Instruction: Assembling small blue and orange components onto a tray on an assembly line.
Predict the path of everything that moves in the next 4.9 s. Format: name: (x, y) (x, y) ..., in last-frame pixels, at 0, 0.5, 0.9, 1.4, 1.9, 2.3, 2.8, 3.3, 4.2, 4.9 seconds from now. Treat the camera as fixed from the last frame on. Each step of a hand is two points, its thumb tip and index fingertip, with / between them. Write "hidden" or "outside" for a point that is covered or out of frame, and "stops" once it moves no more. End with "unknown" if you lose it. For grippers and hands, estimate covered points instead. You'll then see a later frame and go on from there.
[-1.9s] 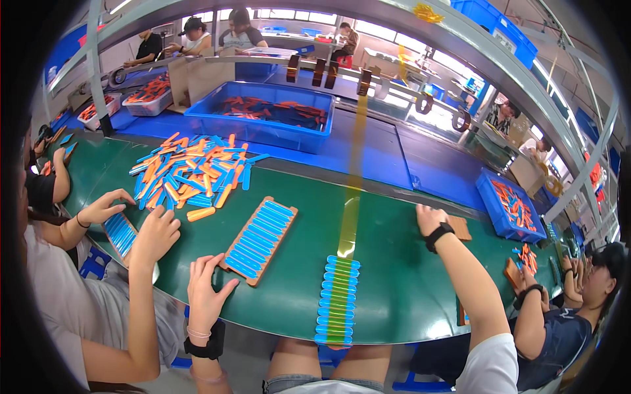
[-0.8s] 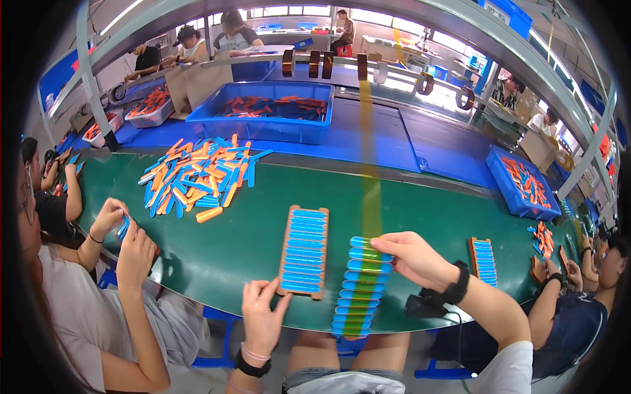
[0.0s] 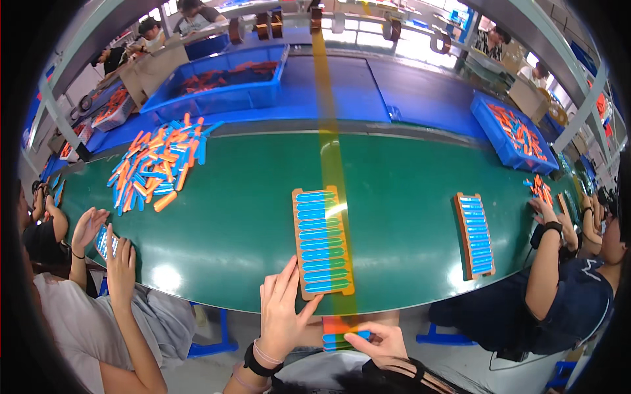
yellow tape strip with blue pieces: (342, 335) (358, 332) (359, 330) (360, 309) (354, 285) (356, 271) (353, 270) (353, 270) (350, 269) (349, 262)
orange slotted tray: (322, 241) (353, 263) stops
orange slotted tray: (107, 245) (107, 245) (107, 245) (107, 245) (107, 245) (107, 245) (250, 221) (227, 222) stops
left hand: (317, 299)/(301, 266) (335, 332)/(327, 295) (326, 330)/(331, 328) (334, 335)/(334, 336) (322, 310)/(334, 294) (288, 271)/(271, 225) (272, 267)/(212, 248) (301, 283)/(260, 212) (337, 179)/(340, 185) (347, 176)/(338, 176)
right hand: (347, 336)/(346, 332) (371, 324)/(386, 317) (373, 323)/(388, 317) (396, 301)/(409, 292) (365, 305)/(382, 291) (366, 305)/(382, 290) (368, 307)/(385, 290) (364, 305)/(383, 292) (347, 242)/(360, 228) (370, 208)/(384, 199)

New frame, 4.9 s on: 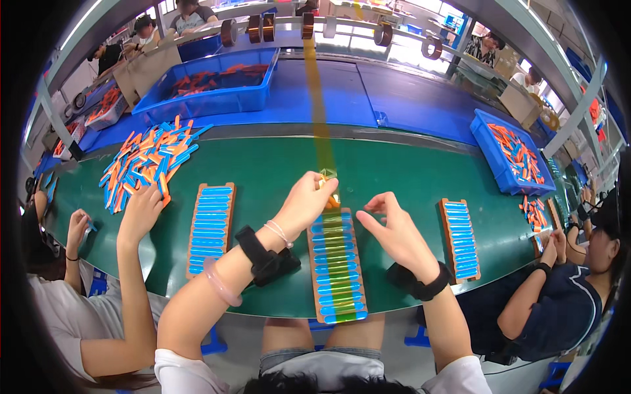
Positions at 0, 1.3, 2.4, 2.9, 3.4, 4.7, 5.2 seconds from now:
yellow tape strip with blue pieces: (337, 268) (352, 258) (291, 268) (295, 269) (275, 265) (358, 334) (349, 338)
orange slotted tray: (335, 266) (217, 145) (116, 245) stops
orange slotted tray: (460, 239) (460, 239) (459, 242) (460, 243) (360, 260) (325, 245) (336, 271)
left hand: (337, 183)/(329, 182) (280, 158)/(267, 141) (274, 211)/(286, 210) (281, 215)/(292, 215) (253, 208)/(267, 206) (338, 345)/(333, 322) (326, 335)/(311, 300)
right hand: (359, 216)/(373, 206) (370, 238)/(362, 215) (453, 292)/(463, 280) (446, 286)/(493, 259) (347, 316)/(402, 278) (366, 337)/(366, 333) (361, 330)/(368, 318)

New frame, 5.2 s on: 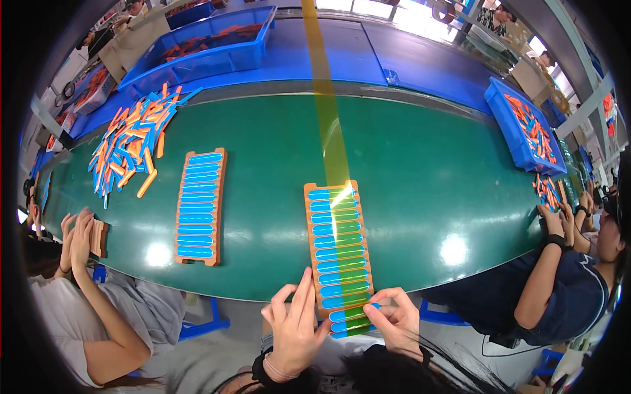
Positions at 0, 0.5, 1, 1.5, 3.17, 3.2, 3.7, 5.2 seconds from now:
yellow tape strip with blue pieces: (352, 319) (352, 314) (352, 311) (343, 252) (342, 245) (345, 240) (281, 250) (347, 268)
orange slotted tray: (338, 246) (341, 243) (340, 241) (340, 241) (340, 241) (340, 240) (344, 160) (544, 211)
orange slotted tray: (200, 206) (200, 206) (200, 206) (200, 206) (200, 206) (200, 206) (200, 206) (306, 220)
left hand: (327, 317)/(311, 280) (329, 313)/(314, 277) (320, 318)/(319, 319) (323, 322)/(330, 320) (328, 135)/(322, 144) (328, 125)/(341, 143) (229, 222)/(246, 202) (299, 283)/(284, 249)
right hand: (365, 312)/(372, 298) (367, 302)/(385, 296) (367, 305)/(385, 299) (352, 289)/(370, 268) (370, 195)/(376, 162) (368, 197)/(375, 164) (311, 187)/(285, 171) (372, 242)/(370, 248)

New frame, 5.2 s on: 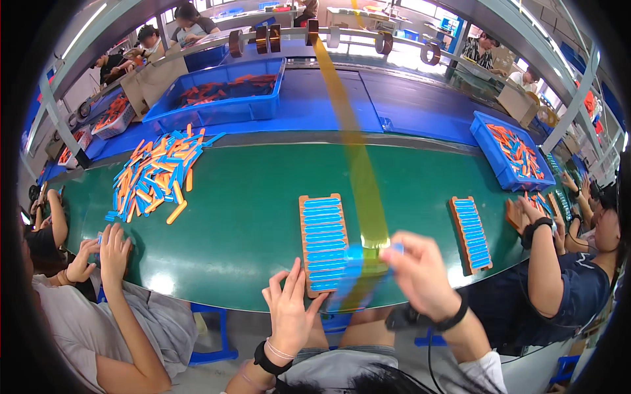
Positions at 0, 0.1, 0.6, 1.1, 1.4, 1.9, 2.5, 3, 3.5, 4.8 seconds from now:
yellow tape strip with blue pieces: (363, 276) (361, 313) (360, 336) (362, 333) (363, 327) (355, 281) (358, 272) (355, 273) (355, 276) (374, 264)
orange slotted tray: (325, 245) (332, 244) (353, 267) (354, 268) (354, 268) (354, 268) (354, 268) (354, 268) (354, 268) (301, 213)
left hand: (319, 300)/(307, 269) (324, 300)/(313, 268) (344, 327)/(330, 297) (334, 328)/(336, 317) (336, 332)/(342, 335) (338, 332)/(353, 331) (302, 240)/(333, 231) (344, 171)/(349, 181) (351, 181)/(357, 187) (311, 220)/(305, 187)
right hand: (382, 253)/(381, 259) (375, 311)/(376, 313) (370, 330)/(376, 316) (376, 321)/(392, 317) (381, 322)/(394, 315) (370, 300)/(381, 287) (368, 304)/(384, 295) (365, 305)/(376, 293) (349, 234)/(359, 225) (453, 260)/(468, 222)

